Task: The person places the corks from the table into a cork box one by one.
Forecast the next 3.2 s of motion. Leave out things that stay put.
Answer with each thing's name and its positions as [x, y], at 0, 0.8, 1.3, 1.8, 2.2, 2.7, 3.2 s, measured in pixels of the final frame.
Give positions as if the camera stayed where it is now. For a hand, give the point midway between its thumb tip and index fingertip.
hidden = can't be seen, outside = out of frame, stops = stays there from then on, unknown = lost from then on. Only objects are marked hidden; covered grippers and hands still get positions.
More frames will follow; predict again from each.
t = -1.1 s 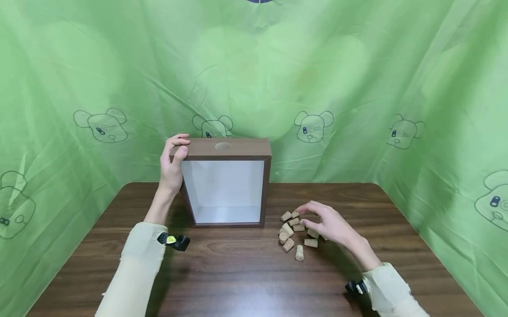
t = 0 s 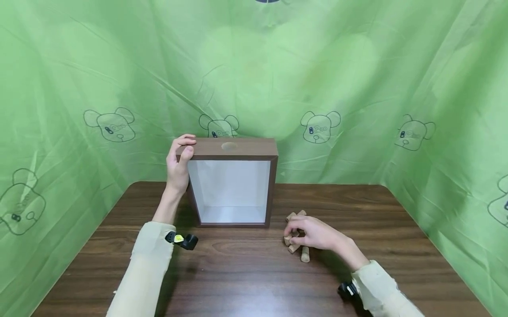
wine cork: [287, 240] [288, 220] [287, 199] [279, 179] [266, 164] [243, 144] [227, 140]
right hand: [288, 242] [290, 221] [290, 200] [282, 180] [268, 166] [243, 145] [224, 138]

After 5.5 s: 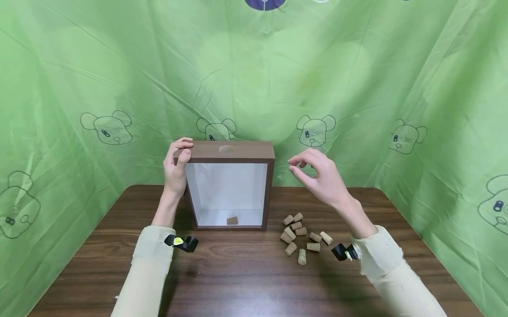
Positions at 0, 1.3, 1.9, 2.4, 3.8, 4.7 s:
pale wine cork: [326, 238] [326, 238] [326, 238] [325, 238] [315, 211] [296, 191]
right hand: [290, 167] [317, 221] [322, 233] [323, 239] [313, 215] [295, 195]

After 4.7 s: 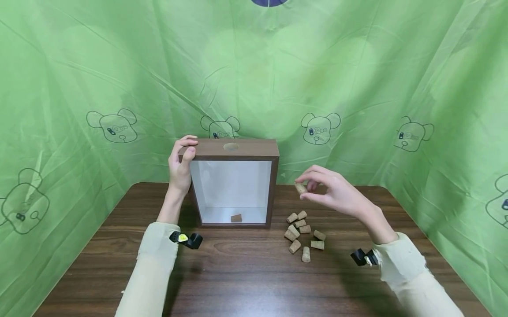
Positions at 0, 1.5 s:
pale wine cork: [301, 188] [250, 139]
right hand: [299, 193] [246, 141]

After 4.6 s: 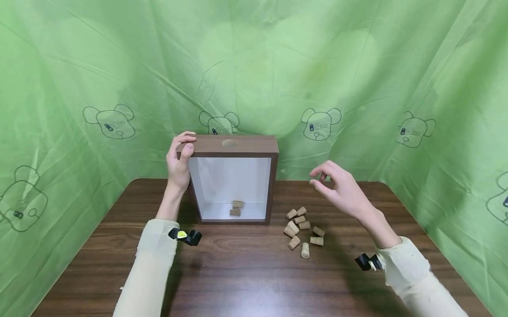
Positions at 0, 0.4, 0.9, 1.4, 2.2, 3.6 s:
wine cork: [318, 232] [318, 232] [318, 232] [318, 232] [317, 225] [300, 176]
right hand: [311, 181] [310, 199] [313, 215] [317, 228] [317, 225] [302, 176]

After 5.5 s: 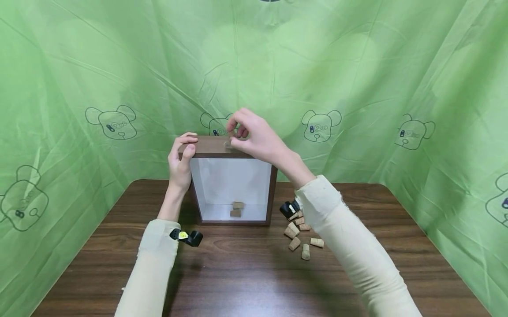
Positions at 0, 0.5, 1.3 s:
wine cork: [233, 137] [230, 143] [252, 200]
right hand: [229, 136] [229, 140] [241, 138]

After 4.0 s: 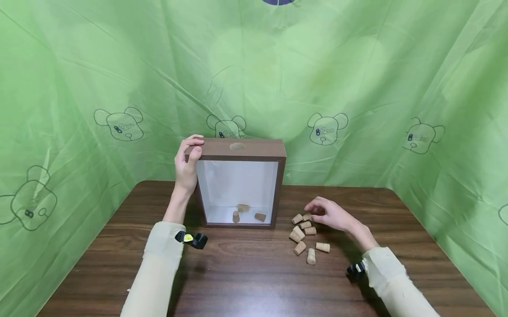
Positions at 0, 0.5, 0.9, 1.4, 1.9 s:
wine cork: [307, 217] [307, 216] [310, 214] [311, 204] [309, 191]
right hand: [308, 215] [307, 216] [311, 214] [313, 205] [313, 192]

